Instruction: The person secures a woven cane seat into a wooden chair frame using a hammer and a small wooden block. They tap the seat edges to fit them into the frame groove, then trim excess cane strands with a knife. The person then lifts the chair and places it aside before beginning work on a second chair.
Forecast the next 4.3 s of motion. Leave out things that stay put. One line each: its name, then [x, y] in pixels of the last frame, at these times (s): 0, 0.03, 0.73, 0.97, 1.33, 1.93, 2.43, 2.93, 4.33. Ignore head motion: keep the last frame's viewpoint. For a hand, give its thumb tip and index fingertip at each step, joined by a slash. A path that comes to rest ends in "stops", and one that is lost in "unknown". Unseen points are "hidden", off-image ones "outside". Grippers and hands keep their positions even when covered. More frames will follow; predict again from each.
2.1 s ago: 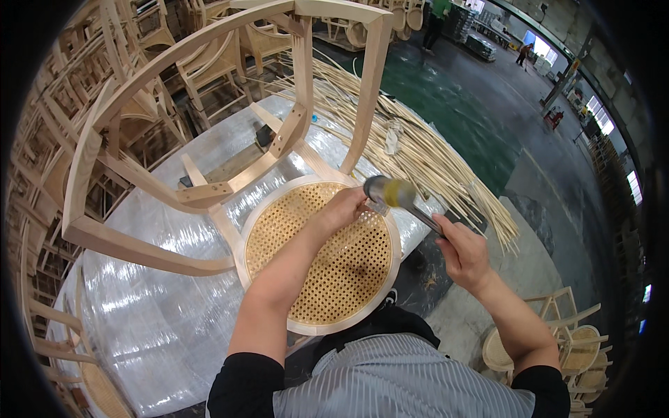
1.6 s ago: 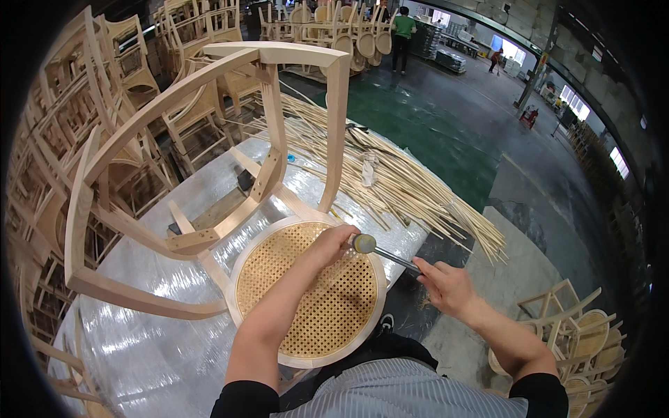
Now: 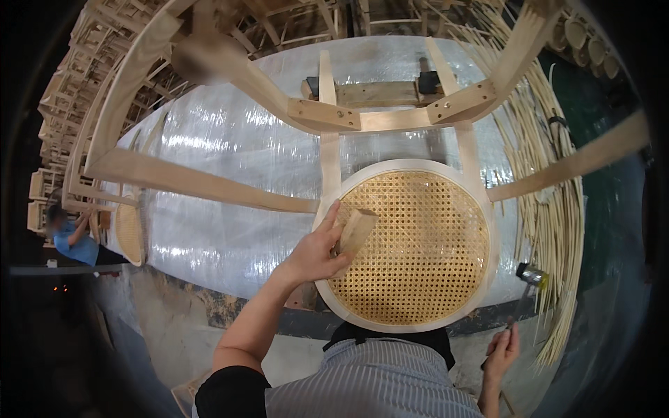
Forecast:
wooden armchair with round cane back: [397, 172] [397, 172] [397, 172] [397, 172] [397, 172] [397, 172] [422, 168] [414, 203] hidden
mallet with black handle: [521, 305] [524, 296] [516, 255] [502, 246] [502, 239] [508, 225] stops
small wooden block: [355, 234] [356, 233] [348, 237] [356, 237] [447, 279] [524, 260] [522, 242] stops
left hand: [349, 257]/[348, 234] [350, 256]/[348, 233] [338, 254]/[329, 240] [351, 258]/[342, 243] [441, 304]/[426, 293] [321, 236]/[305, 221] [331, 198]/[334, 194] [304, 227]/[299, 215] [355, 332]/[371, 314]
right hand: [503, 332]/[506, 319] [510, 325]/[513, 312] [517, 266]/[514, 258] [503, 257]/[502, 251] [504, 271]/[504, 258] [530, 255]/[532, 252] [511, 286]/[513, 277] unknown

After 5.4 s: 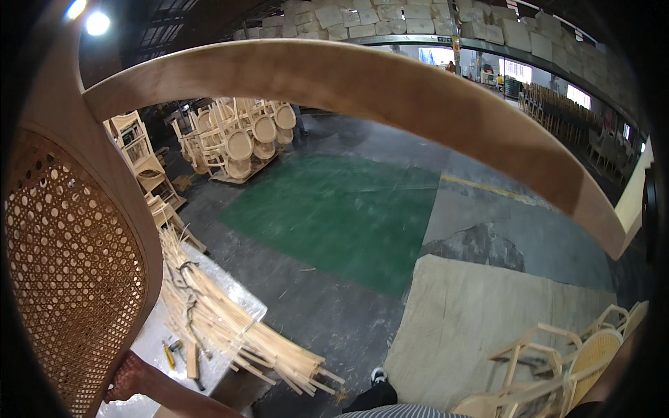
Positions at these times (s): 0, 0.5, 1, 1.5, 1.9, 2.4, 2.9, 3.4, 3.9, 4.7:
wooden armchair with round cane back: [89, 178] [295, 71] [331, 70] [335, 107] [331, 123] [327, 125] [324, 132] [335, 140] [336, 139] [341, 148]
left hand: [96, 386]/[81, 357] [221, 170]/[215, 155] [282, 116]/[282, 108] [287, 125]/[290, 126] [287, 123]/[287, 127] [287, 127]/[287, 132] [293, 136]/[296, 142] [332, 147]/[337, 155] [348, 157]/[354, 169] [351, 158]/[355, 169]

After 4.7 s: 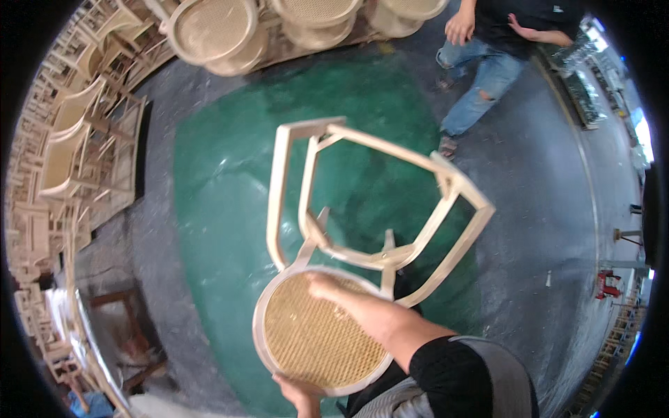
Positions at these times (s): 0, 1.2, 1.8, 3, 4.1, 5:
wooden armchair with round cane back: [340, 274] [346, 271] [348, 272] [367, 302] [351, 272] [324, 257]
left hand: [269, 373]/[281, 361] [274, 372]/[285, 366] [274, 371]/[285, 364] [287, 325]/[290, 311] [279, 269]/[272, 264] [201, 367]/[204, 351]
right hand: [311, 288]/[302, 272] [325, 289]/[320, 278] [365, 299]/[369, 296] [420, 304]/[416, 303] [403, 279]/[387, 286] [371, 301]/[354, 302]

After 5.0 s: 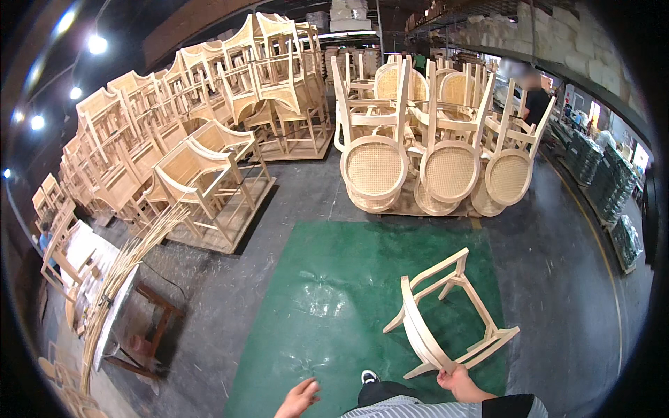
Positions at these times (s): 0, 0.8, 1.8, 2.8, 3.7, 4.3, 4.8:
wooden armchair with round cane back: [434, 329] [422, 306] [274, 258] hidden hidden [287, 267] [287, 267]
left hand: [322, 382]/[319, 377] [406, 285]/[397, 282] [233, 226]/[225, 225] outside outside unknown
right hand: [455, 361]/[445, 359] [431, 337]/[424, 338] [268, 277]/[254, 283] [210, 359]/[219, 359] [121, 410]/[126, 408] outside [80, 393]/[82, 393]

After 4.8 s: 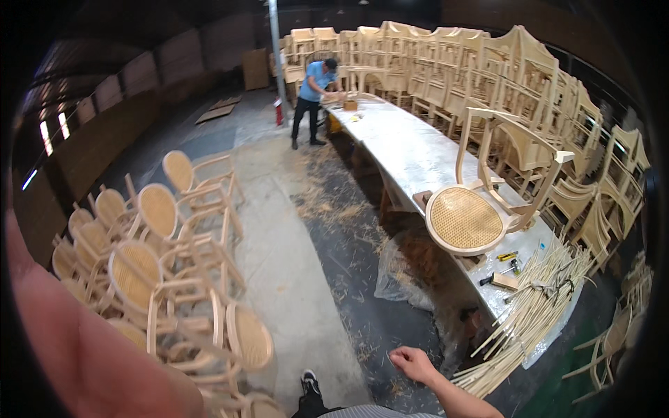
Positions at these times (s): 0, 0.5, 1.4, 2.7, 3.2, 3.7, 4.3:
long thin cane strip: hidden hidden hidden hidden [529, 348] [525, 346] [461, 400]
right hand: [393, 355]/[392, 355] [400, 347]/[394, 350] [524, 243]/[526, 255] [468, 324]/[468, 327] [491, 382]/[489, 386] [472, 413]/[468, 415] outside

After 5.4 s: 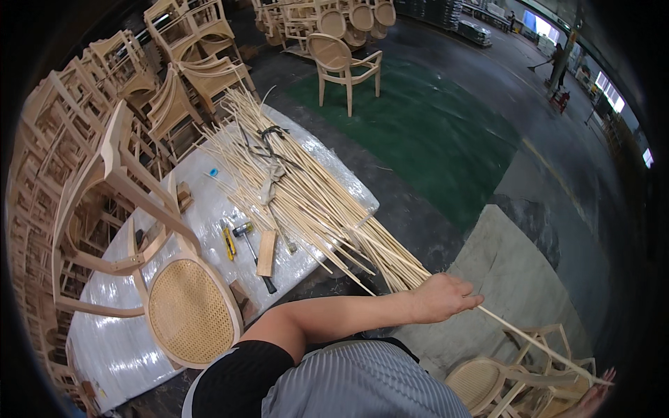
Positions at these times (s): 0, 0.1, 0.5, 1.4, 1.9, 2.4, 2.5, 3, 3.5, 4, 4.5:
long thin cane strip: [460, 294] [457, 286] [416, 275] [255, 376] [242, 394] outside outside outside outside outside outside
left hand: [458, 304]/[476, 295] [452, 296]/[473, 285] [271, 303]/[274, 292] outside outside outside outside outside outside [240, 399]/[237, 394] [219, 373]/[215, 365]

